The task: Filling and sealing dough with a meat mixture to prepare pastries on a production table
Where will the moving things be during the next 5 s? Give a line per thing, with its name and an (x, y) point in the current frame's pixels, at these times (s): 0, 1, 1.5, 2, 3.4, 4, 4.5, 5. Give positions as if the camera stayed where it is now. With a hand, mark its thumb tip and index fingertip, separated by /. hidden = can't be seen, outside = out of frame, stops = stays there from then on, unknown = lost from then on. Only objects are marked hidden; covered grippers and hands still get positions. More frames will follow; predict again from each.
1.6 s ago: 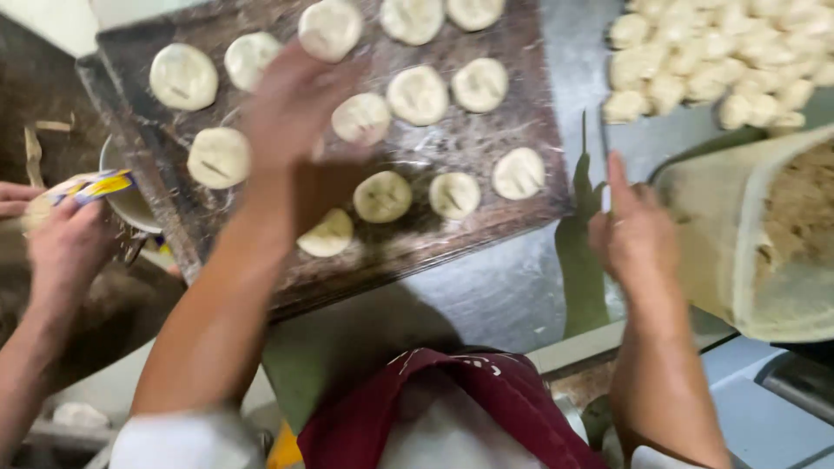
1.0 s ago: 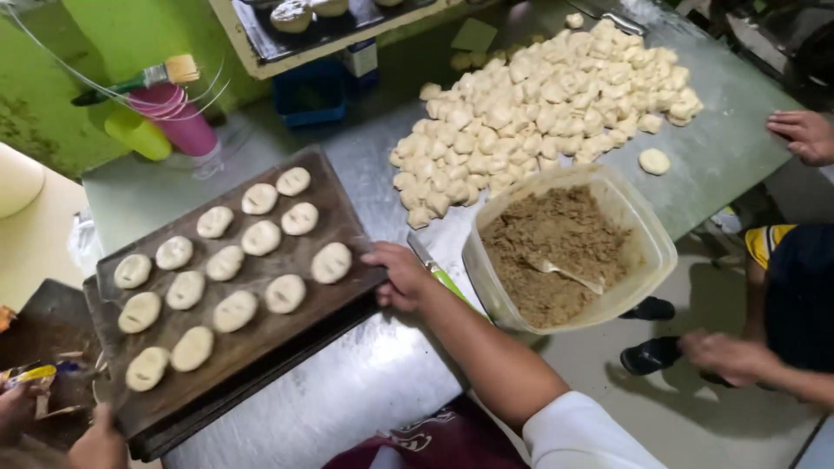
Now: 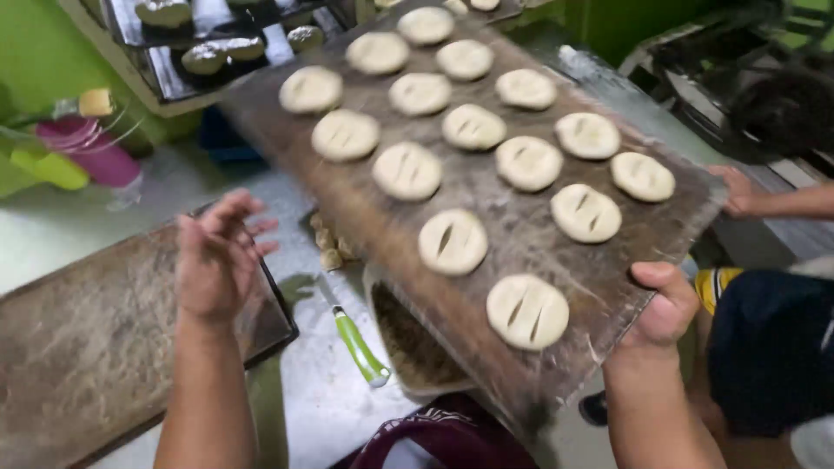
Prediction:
baking tray with scored pastries: (476, 195) (519, 30) hidden hidden hidden hidden hidden hidden
left hand: (179, 232)/(241, 211) outside/(236, 465) outside (371, 453)/(349, 443) (369, 266)/(364, 233) outside outside/(256, 467) outside/(274, 465)
right hand: (644, 273)/(632, 207) (531, 12)/(507, 18) unknown

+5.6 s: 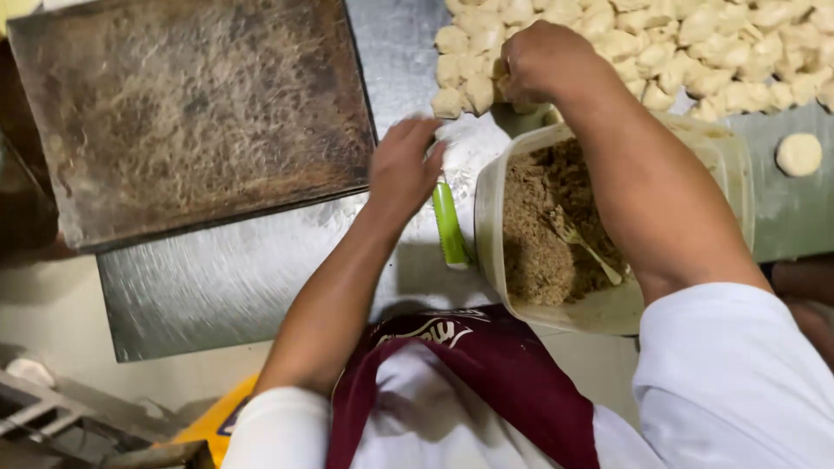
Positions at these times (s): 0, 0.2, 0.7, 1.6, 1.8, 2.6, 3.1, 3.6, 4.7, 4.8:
green-handled knife: (447, 215) (447, 215) (447, 215) (452, 250) (455, 236) (480, 224) stops
dough piece: (503, 78) (497, 76) (708, 126) (283, 277) (283, 309) (190, 303) (295, 300) (332, 294) (377, 283) (371, 296)
left hand: (442, 150)/(441, 128) (452, 128)/(452, 108) (492, 108)/(477, 72) (293, 260)/(284, 255) (284, 301)/(277, 299) (173, 304)/(213, 324) (284, 290)/(280, 261) (303, 298)/(305, 272) (367, 295)/(368, 248) (365, 297)/(360, 255)
right hand: (513, 101)/(512, 85) (515, 100)/(514, 76) (735, 123)/(724, 85) (444, 301)/(455, 280) (467, 263)/(474, 244) (386, 332)/(386, 313) (307, 329)/(329, 298) (321, 305)/(327, 281) (581, 245)/(578, 245) (617, 256)/(616, 252)

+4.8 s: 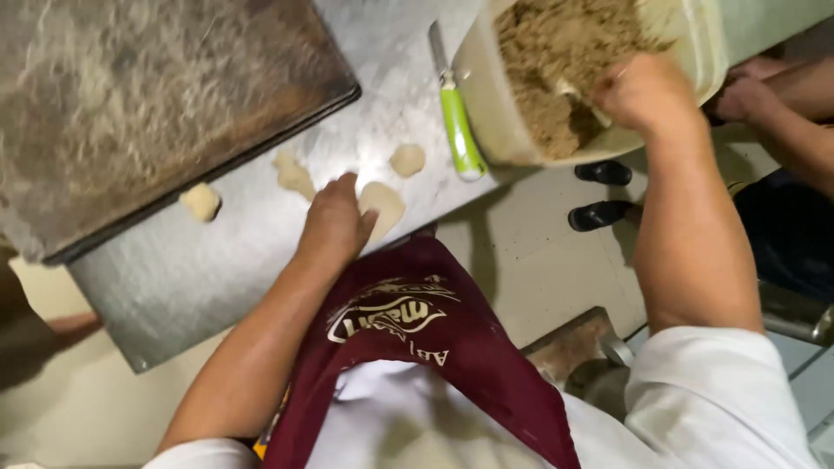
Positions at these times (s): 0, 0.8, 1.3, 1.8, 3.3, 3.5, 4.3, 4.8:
metal fork: (582, 102) (535, 39) (572, 71) (605, 77) (561, 108) stops
dough piece: (380, 208) (378, 198) (392, 127) (552, 32) (354, 193) (349, 198) outside hidden
left hand: (375, 210)/(356, 171) (370, 200)/(369, 187) (389, 141)/(384, 120) (532, 49)/(510, 42) (361, 192)/(345, 160) (351, 187)/(342, 157) (55, 312)/(6, 300) (235, 253)/(224, 236)
right hand: (602, 90)/(600, 90) (572, 62)/(566, 91) (612, 91)/(597, 90) (647, 125)/(641, 110) (379, 197)/(359, 164) (381, 186)/(346, 165) outside (330, 184)/(323, 179)

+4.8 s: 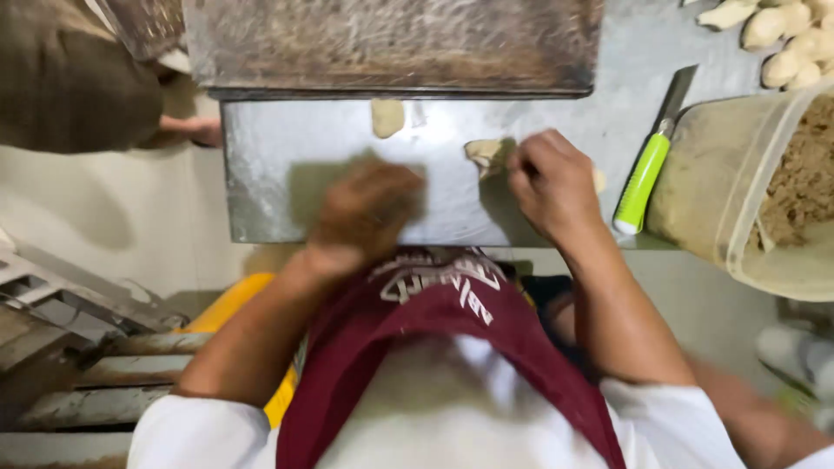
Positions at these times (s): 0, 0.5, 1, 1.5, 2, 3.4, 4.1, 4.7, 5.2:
metal fork: (762, 228) (762, 228) (745, 215) (731, 204) (722, 208) (753, 207) (759, 213) stops
dough piece: (487, 155) (468, 155) (488, 150) (500, 141) (489, 149) (810, 187) (608, 187) (500, 183) (498, 172)
left hand: (406, 195)/(413, 176) (483, 192)/(491, 169) (487, 153)/(462, 131) (493, 168)/(496, 112) (487, 147)/(483, 138) (820, 191)/(788, 165) (614, 201)/(612, 156) (492, 187)/(498, 169) (488, 176)/(499, 138)
right hand: (507, 168)/(508, 163) (513, 88)/(494, 88) (778, 165)/(773, 177) (755, 230)/(758, 233) (735, 230)/(747, 233) (773, 249)/(784, 243) (640, 201)/(640, 186) (505, 188)/(507, 178) (497, 175)/(515, 126)

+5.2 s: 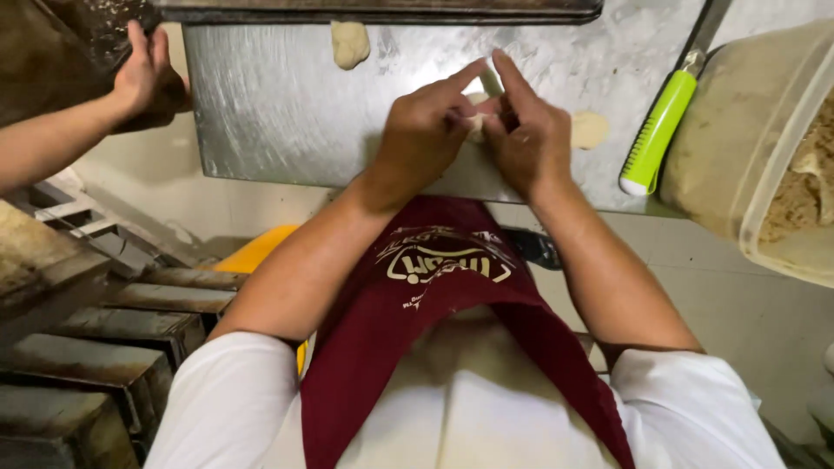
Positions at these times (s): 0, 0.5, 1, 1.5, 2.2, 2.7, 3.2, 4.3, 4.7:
metal fork: (808, 159) (808, 159) (808, 159) (808, 159) (808, 159) (802, 163) (796, 167) (806, 184) outside
dough piece: (477, 115) (481, 152) outside stops
dough piece: (349, 44) (349, 44) (349, 44) (357, 45) (445, 124) (442, 114) (489, 122) (722, 133) outside
left hand: (468, 120)/(472, 69) (298, 93)/(288, 57) (198, 53)/(202, 38) (357, 69)/(369, 48) (364, 144)/(371, 133) (430, 131)/(415, 99) (454, 126)/(432, 115) (610, 138)/(606, 128) (802, 177)/(810, 133)
right hand: (482, 121)/(498, 58) (485, 148)/(479, 121) outside (696, 263)/(726, 242) (583, 53)/(537, 46) (655, 46)/(577, 40) (818, 205)/(806, 195) (816, 229)/(790, 218) outside

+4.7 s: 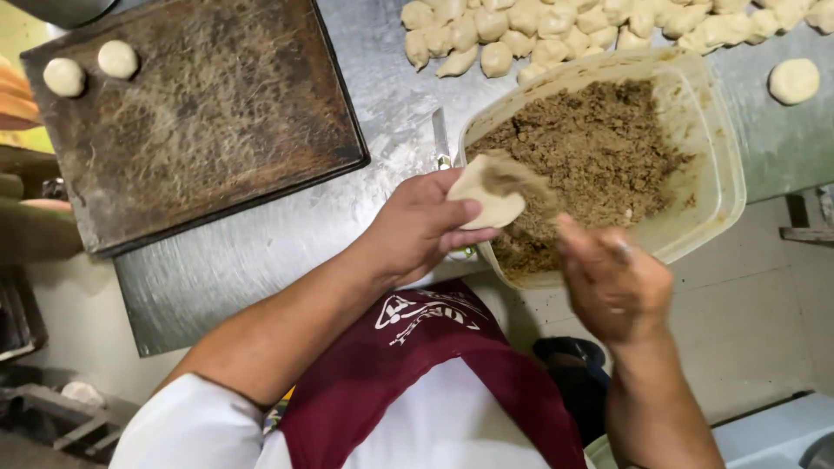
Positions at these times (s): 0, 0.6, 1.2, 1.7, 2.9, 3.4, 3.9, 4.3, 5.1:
metal fork: (547, 206) (529, 174) (553, 212) (537, 207) hidden hidden hidden hidden (516, 219)
dough piece: (487, 193) (390, 200) (462, 183) (458, 186) (281, 235) (278, 253) (147, 42) hidden hidden
small dough piece: (396, 221) (396, 221) (396, 221) (396, 221) (396, 221) (396, 221) (390, 220) (385, 218) (358, 237)
left hand: (476, 210)/(490, 177) (400, 203)/(408, 187) (454, 175)/(473, 176) (450, 194)/(472, 167) (309, 247)/(301, 206) (196, 245)/(201, 242) (156, 268)/(158, 255) (193, 261)/(197, 255) (369, 280)/(376, 250)
right hand: (569, 241)/(565, 223) (554, 225)/(547, 216) (573, 251)/(571, 236) (564, 217)/(562, 200) (320, 234)/(299, 196) (303, 256)/(312, 242) (209, 72)/(181, 46) (390, 232)/(390, 212) (349, 213)/(344, 192)

